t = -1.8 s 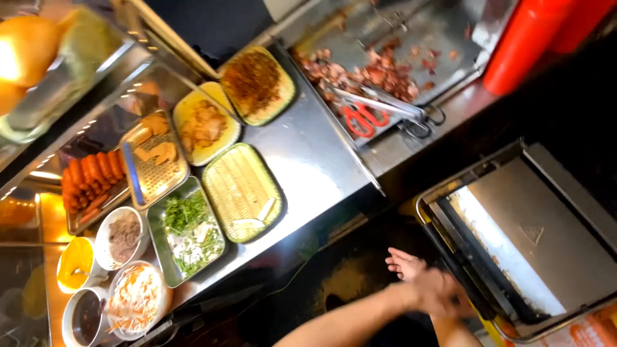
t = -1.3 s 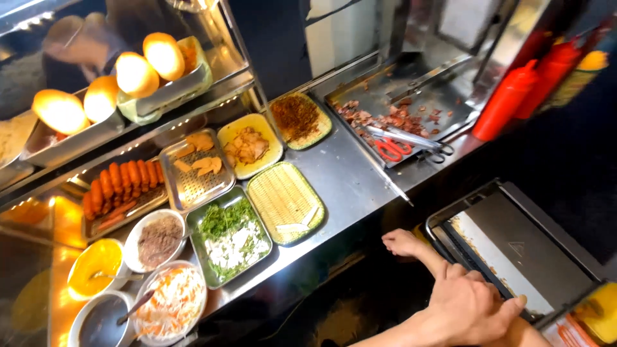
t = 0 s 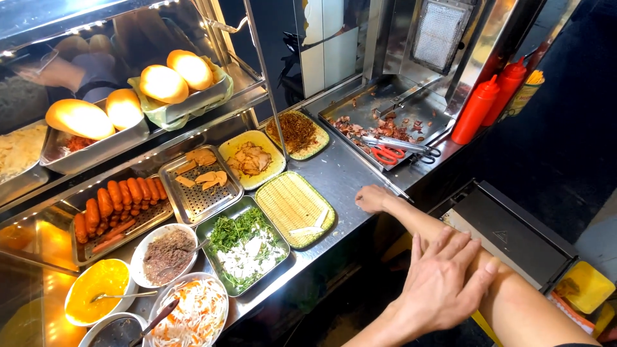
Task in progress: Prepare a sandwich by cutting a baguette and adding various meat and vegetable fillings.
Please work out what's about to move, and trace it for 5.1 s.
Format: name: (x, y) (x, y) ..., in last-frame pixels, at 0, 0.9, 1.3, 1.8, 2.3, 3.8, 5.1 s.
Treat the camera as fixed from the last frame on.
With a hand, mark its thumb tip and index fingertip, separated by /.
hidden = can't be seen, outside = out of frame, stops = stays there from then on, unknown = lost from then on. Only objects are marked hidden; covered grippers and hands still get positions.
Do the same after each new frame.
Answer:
metal tongs: (395, 144) (395, 144) (395, 144) (397, 142) (425, 132) (354, 123) (377, 121)
left hand: (491, 270)/(474, 239) (400, 236)/(386, 222) (319, 234)/(319, 231) (289, 259)/(299, 260) (276, 291)/(289, 291) (269, 276)/(285, 280) (302, 259)/(304, 267)
right hand: (358, 203)/(355, 203) (358, 204)/(356, 201) (400, 162)/(397, 162) (411, 149)/(414, 141) (437, 136)/(437, 129) (360, 127)/(359, 115) (389, 123)/(386, 114)

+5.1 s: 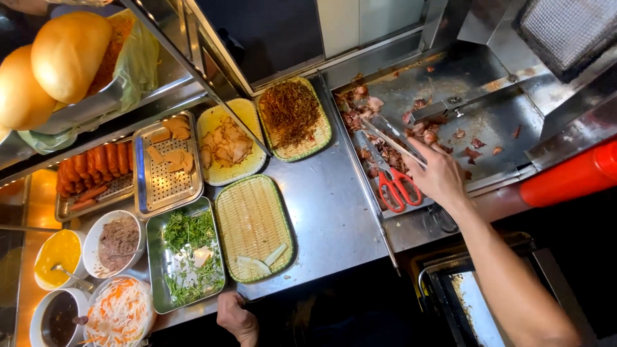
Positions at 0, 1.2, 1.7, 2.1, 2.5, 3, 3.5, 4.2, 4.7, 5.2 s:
metal tongs: (395, 141) (456, 185) (372, 205) (433, 195) (398, 141) (408, 149) (388, 143) (393, 141) (428, 184) (416, 185)
red-handled scissors: (389, 176) (379, 201) (326, 223) stops
black-handled scissors: (439, 214) (433, 210) (353, 222) stops
chopped grilled meat: (386, 140) (386, 140) (386, 140) (399, 165) (374, 123) (377, 122) (378, 122) (383, 120) (376, 124) (376, 124)
left hand: (241, 295)/(243, 300) (356, 232)/(357, 223) (316, 251)/(317, 244) (322, 245)/(319, 237) (321, 247)/(320, 238) (325, 247)/(324, 240) (327, 248)/(326, 242) (332, 250)/(332, 244) (339, 254)/(323, 229) (250, 264)/(249, 246)
right hand: (407, 158)/(411, 137) (453, 221)/(465, 216) (379, 226)/(390, 225) (450, 221)/(452, 198) (414, 165)/(415, 144) (419, 167)/(424, 150) (402, 165)/(404, 143) (408, 168)/(411, 144) (434, 210)/(449, 192) (334, 245)/(340, 221)

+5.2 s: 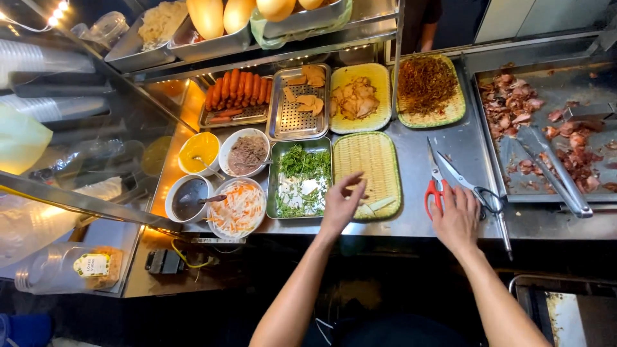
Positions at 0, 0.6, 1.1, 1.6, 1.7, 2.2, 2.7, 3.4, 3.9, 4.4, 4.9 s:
red-handled scissors: (437, 181) (437, 181) (437, 181) (437, 181) (425, 183) (417, 208) (421, 225) (414, 227) (404, 244) (396, 220) (396, 211)
baguette: (310, 3) (310, 3) outside (276, 32) (295, 123) (338, 193) (341, 182) (364, 166) (362, 139) (374, 159) (372, 157)
left hand: (366, 187)/(364, 175) (315, 83)/(306, 64) outside (285, 88)/(247, 54) (296, 153)/(300, 138) (307, 188)/(350, 185) (314, 170)/(353, 170) (342, 149)/(373, 155) (339, 124)/(369, 125) (352, 141)/(370, 141) (354, 144)/(367, 143)
right hand: (433, 203)/(446, 184) (428, 200)/(443, 180) (427, 202)/(444, 181) (421, 202)/(436, 183) (414, 206)/(427, 190) (409, 226)/(423, 209) (414, 236)/(417, 226) (411, 235)/(401, 224) (410, 257)/(392, 248) (394, 228)/(383, 218) (400, 215)/(382, 214)

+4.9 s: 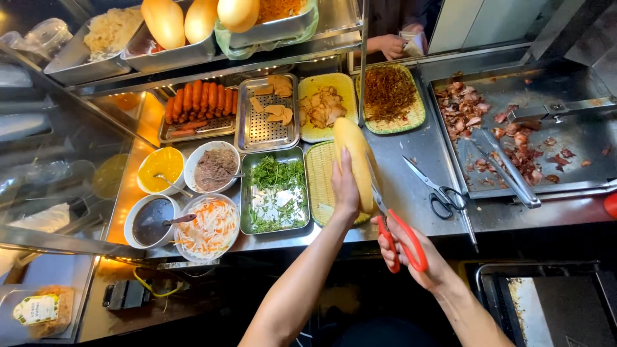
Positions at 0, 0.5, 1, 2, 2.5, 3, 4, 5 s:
red-handled scissors: (388, 218) (380, 214) (381, 203) (410, 201) stops
baguette: (355, 165) (355, 172) (358, 189) (374, 193) (326, 231) (263, 266) (197, 197) (262, 150)
left hand: (339, 152)/(350, 152) (344, 161)/(354, 162) (355, 182)/(357, 182) (365, 199)/(354, 180) (329, 254)/(305, 220) (237, 279)/(233, 250) (189, 223)/(161, 190) (269, 186)/(246, 147)
right hand: (393, 221)/(373, 223) (381, 219)/(370, 225) (385, 203)/(370, 211) (378, 201)/(388, 147) (327, 238)/(331, 178) (278, 269)/(283, 210) (217, 208)/(208, 162) (278, 159)/(288, 135)

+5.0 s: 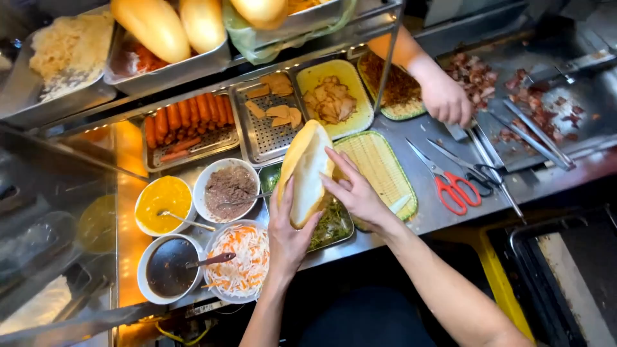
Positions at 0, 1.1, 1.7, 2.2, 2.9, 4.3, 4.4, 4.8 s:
baguette: (306, 173) (135, 302) (139, 291) (132, 260) (131, 251) (173, 252) (174, 251) (183, 234)
metal butter spoon: (185, 220) (161, 207) (192, 200) (200, 267) (196, 280) (196, 230) stops
left hand: (322, 213)/(291, 174) (183, 316)/(107, 325) (186, 303)/(113, 310) (189, 279)/(107, 281) (188, 276)/(117, 275) (214, 277)/(149, 266) (213, 276)/(149, 266) (222, 263)/(160, 243)
right hand: (325, 181)/(327, 150) (162, 214)/(162, 208) (195, 190)/(193, 195) (216, 264)/(197, 267) (223, 278)/(200, 283) (258, 203)/(256, 200) (258, 203)/(256, 201) (257, 181)/(254, 185)

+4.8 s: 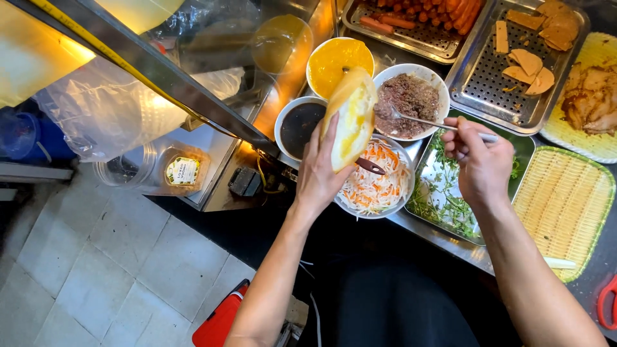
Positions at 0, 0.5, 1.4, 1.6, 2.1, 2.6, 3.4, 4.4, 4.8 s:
baguette: (350, 118) (359, 94) (324, 124) (333, 120) (355, 81) (351, 102) (339, 130) outside outside
metal pâté spoon: (434, 123) (403, 171) (412, 137) (409, 132) (372, 169) (410, 120) (414, 129) (427, 138) (431, 142)
left hand: (355, 169)/(331, 112) (358, 160)/(337, 98) (335, 171)/(300, 119) (341, 167)/(311, 114) (355, 151)/(340, 97) (352, 171)/(335, 120) (340, 195)/(310, 126) outside outside
right hand: (457, 124)/(444, 124) (418, 185)/(409, 173) (423, 139)/(417, 135) (444, 134)/(432, 133) (391, 205)/(387, 193) (436, 116)/(429, 114) (421, 130)/(418, 125) outside outside

